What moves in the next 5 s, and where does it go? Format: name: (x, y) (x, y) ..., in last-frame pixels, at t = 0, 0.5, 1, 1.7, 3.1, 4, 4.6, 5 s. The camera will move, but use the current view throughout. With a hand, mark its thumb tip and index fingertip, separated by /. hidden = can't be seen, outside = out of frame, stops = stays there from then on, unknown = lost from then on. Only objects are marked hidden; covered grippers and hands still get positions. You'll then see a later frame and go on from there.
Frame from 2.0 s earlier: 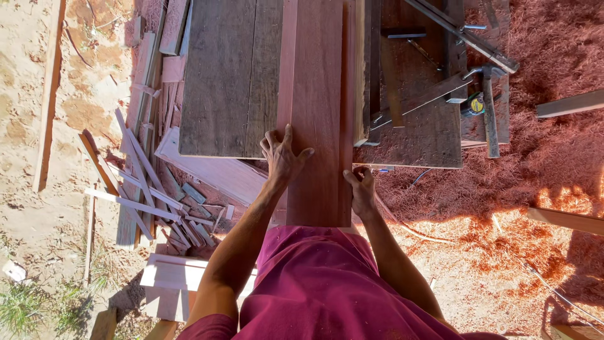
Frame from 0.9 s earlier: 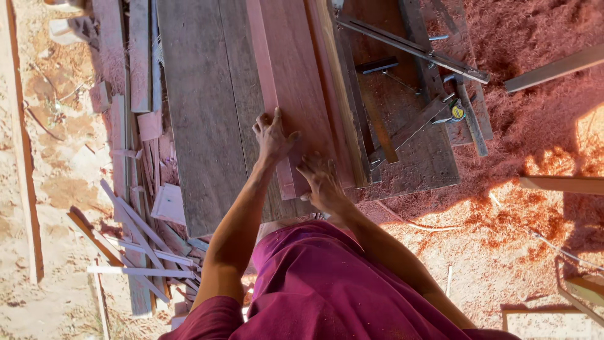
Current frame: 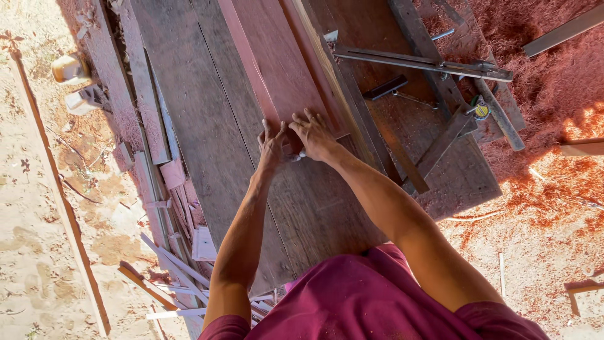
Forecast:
reddish wooden panel: (274, 47) (262, 23) (255, 9) (219, 17) (291, 262) (302, 248) (296, 238) (296, 240)
long wooden strip: hidden hidden hidden hidden hidden hidden (446, 256) outside
left hand: (303, 161)/(286, 120) (282, 115)/(266, 76) (272, 64)/(249, 31) (218, 69)/(193, 69) (318, 324)/(330, 332) (307, 314)/(314, 315) (305, 317)/(311, 316) (324, 326)/(313, 325)
right hand: (305, 151)/(290, 126) (286, 108)/(272, 82) (266, 61)/(253, 31) (226, 105)/(213, 79) outside outside/(367, 325) outside/(455, 328) outside

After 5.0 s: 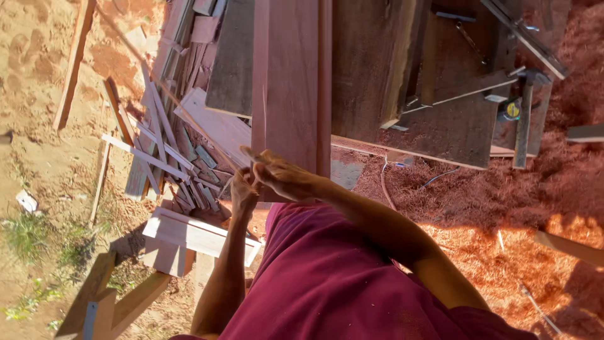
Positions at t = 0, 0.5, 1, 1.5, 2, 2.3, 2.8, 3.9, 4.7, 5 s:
reddish wooden panel: (293, 80) (267, 83) (279, 104) (273, 109) (222, 97) (232, 93) (211, 47) outside outside outside
thin wood sliver: hidden hidden hidden hidden (286, 255) (315, 171) hidden hidden hidden hidden
left hand: (266, 170)/(256, 170) (234, 178)/(227, 179) (252, 210)/(255, 215) (247, 209)/(250, 211) (161, 175)/(167, 173) (143, 160)/(153, 166) (112, 85)/(91, 97) outside outside outside
right hand: (254, 164)/(241, 146) (277, 160)/(283, 129) (303, 135)/(288, 136) (315, 117)/(314, 112) (301, 226)/(304, 230) (297, 142)/(290, 117) (265, 64)/(253, 10) (331, 39)/(345, 7) (338, 13)/outside (340, 3)/outside

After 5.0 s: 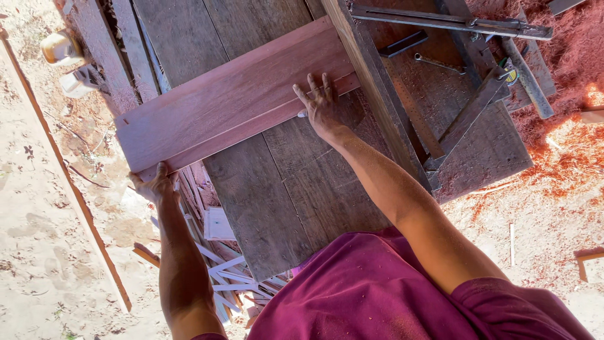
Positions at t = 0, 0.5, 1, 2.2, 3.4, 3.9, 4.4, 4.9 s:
reddish wooden panel: (241, 99) (234, 82) (226, 61) (204, 133) (262, 132) (257, 116) (249, 94) (246, 85)
left hand: (160, 161)/(126, 171) (156, 146)/(122, 155) (150, 124)/(115, 134) (77, 233)/(44, 241) (194, 201)/(151, 194) (184, 181)/(146, 171) (175, 159)/(139, 152) (172, 150)/(138, 143)
right hand: (299, 111)/(294, 87) (293, 94)/(286, 70) (284, 76)/(277, 43) (203, 101)/(202, 106) (306, 156)/(306, 126) (302, 140)/(302, 109) (294, 119)/(293, 89) (291, 109)/(289, 77)

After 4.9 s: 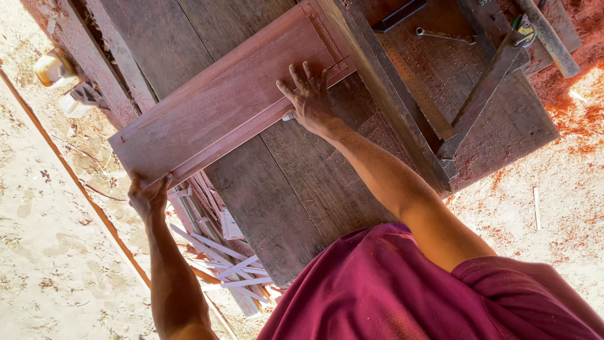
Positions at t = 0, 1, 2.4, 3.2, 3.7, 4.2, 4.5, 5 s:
reddish wooden panel: (236, 96) (223, 77) (212, 173) (253, 228) (260, 208) (274, 263) (283, 262) (283, 263)
short wooden offcut: hidden hidden (301, 76) (316, 145) (293, 290) hidden hidden hidden
left hand: (172, 174)/(138, 171) (159, 151)/(122, 148) (102, 299)/(127, 306) (166, 306)/(183, 318) (168, 310)/(185, 318) outside outside/(206, 335) outside/(204, 336)
right hand: (286, 115)/(279, 83) (283, 80)/(263, 54) (195, 163)/(203, 147) (326, 160)/(334, 141) (316, 230)/(318, 214) (308, 167)/(326, 182) (305, 180)/(326, 195) (312, 179)/(324, 190)

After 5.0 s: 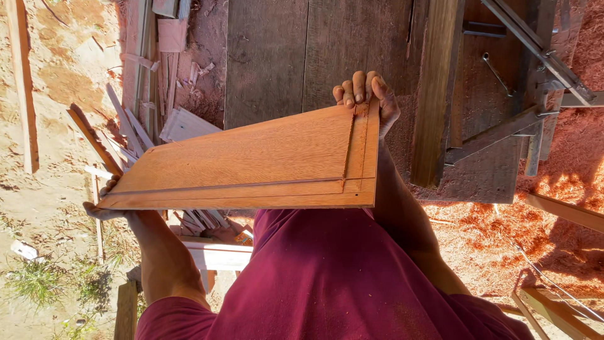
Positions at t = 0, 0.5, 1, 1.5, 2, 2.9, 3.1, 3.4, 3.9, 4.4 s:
reddish wooden panel: (255, 163) (255, 166) (255, 164) (243, 83) (271, 38) (245, 108) (259, 100) (277, 82) (298, 56) (304, 34)
left hand: (83, 202)/(102, 196) (80, 199)/(99, 184) (78, 197)/(98, 182) (58, 152)/(93, 161) (180, 143)/(191, 132) (147, 134)/(131, 148) (158, 125)/(143, 132) (155, 120)/(96, 108) (195, 89)/(159, 51) (197, 75)/(161, 32)
right hand: (373, 80)/(371, 101) (376, 85)/(371, 101) (377, 85)/(371, 96) outside outside (248, 74)/(249, 66) (284, 102)/(282, 65) (327, 126)/(343, 89) (334, 111)/(364, 73) (343, 92)/(366, 56)

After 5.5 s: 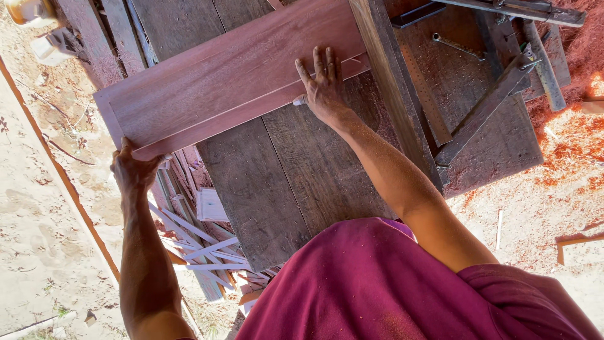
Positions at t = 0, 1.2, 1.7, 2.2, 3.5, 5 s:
reddish wooden panel: (236, 77) (215, 31) outside (179, 100) (251, 208) (253, 202)
left hand: (170, 152)/(126, 137) (150, 103)/(117, 94) (124, 98)/(103, 77) (73, 233)/(87, 250) (141, 284)/(152, 308) (121, 236)/(138, 265)
right hand: (294, 98)/(297, 57) (277, 44)/(276, 0) (227, 35)/outside (161, 78)/(183, 72) (298, 220)/(302, 219) (349, 150)/(359, 127)

